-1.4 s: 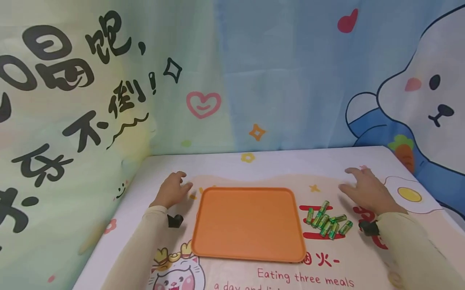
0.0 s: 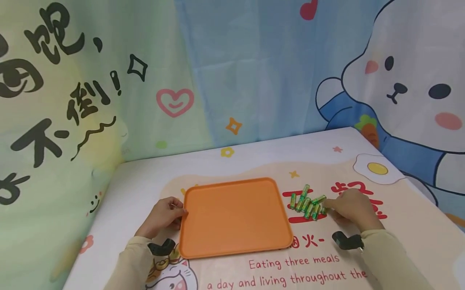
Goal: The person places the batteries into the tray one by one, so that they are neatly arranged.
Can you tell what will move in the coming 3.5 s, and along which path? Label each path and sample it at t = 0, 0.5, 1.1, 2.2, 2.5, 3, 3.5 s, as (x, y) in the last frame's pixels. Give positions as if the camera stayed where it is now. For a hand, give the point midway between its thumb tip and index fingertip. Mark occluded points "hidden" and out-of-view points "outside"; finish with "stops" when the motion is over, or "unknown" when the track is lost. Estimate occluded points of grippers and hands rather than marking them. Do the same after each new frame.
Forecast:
green AA battery: (325, 209) (328, 211) (324, 206) (217, 202) (204, 207) (194, 212) hidden
right hand: (333, 209) (332, 210) (324, 201) (221, 199) (209, 203) (200, 207) unknown

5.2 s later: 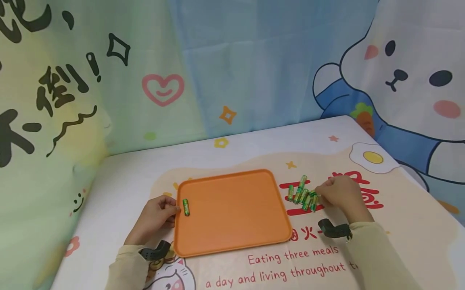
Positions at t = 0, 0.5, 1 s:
right hand: (321, 194) (318, 203) unknown

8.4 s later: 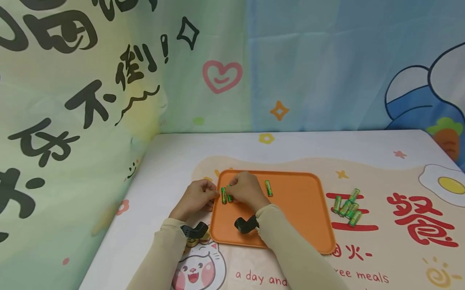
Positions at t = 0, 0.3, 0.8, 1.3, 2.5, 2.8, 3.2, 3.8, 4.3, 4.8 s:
green AA battery: (269, 188) (269, 188) (269, 188) (269, 188) (250, 194) (244, 194) (236, 196) (232, 195) stops
right hand: (234, 190) (234, 188) (240, 185) (275, 180) (255, 189) (248, 190) (240, 191) (238, 190) (244, 189) (302, 182)

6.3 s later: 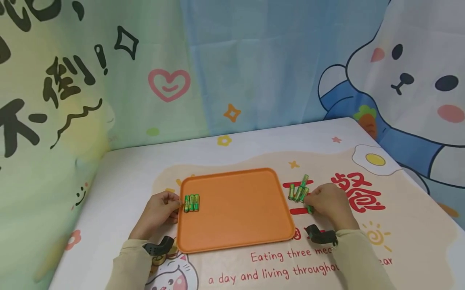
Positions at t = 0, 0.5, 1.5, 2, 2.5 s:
green AA battery: (310, 207) (282, 197) (215, 199) (206, 201) (203, 202)
right hand: (311, 202) (285, 189) (219, 192) (210, 194) (207, 196)

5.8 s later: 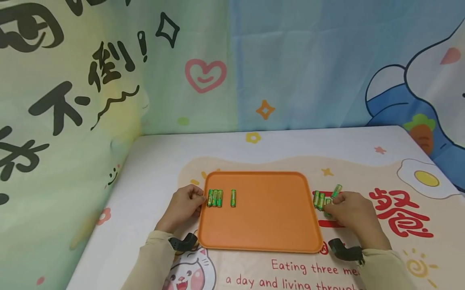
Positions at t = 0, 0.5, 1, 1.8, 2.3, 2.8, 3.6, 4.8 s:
green AA battery: (328, 207) (327, 205) (297, 195) (244, 197) (240, 198) (234, 198) (230, 199) (230, 199)
right hand: (332, 207) (330, 207) (299, 191) (248, 192) (244, 194) (244, 192) (286, 180) (334, 189)

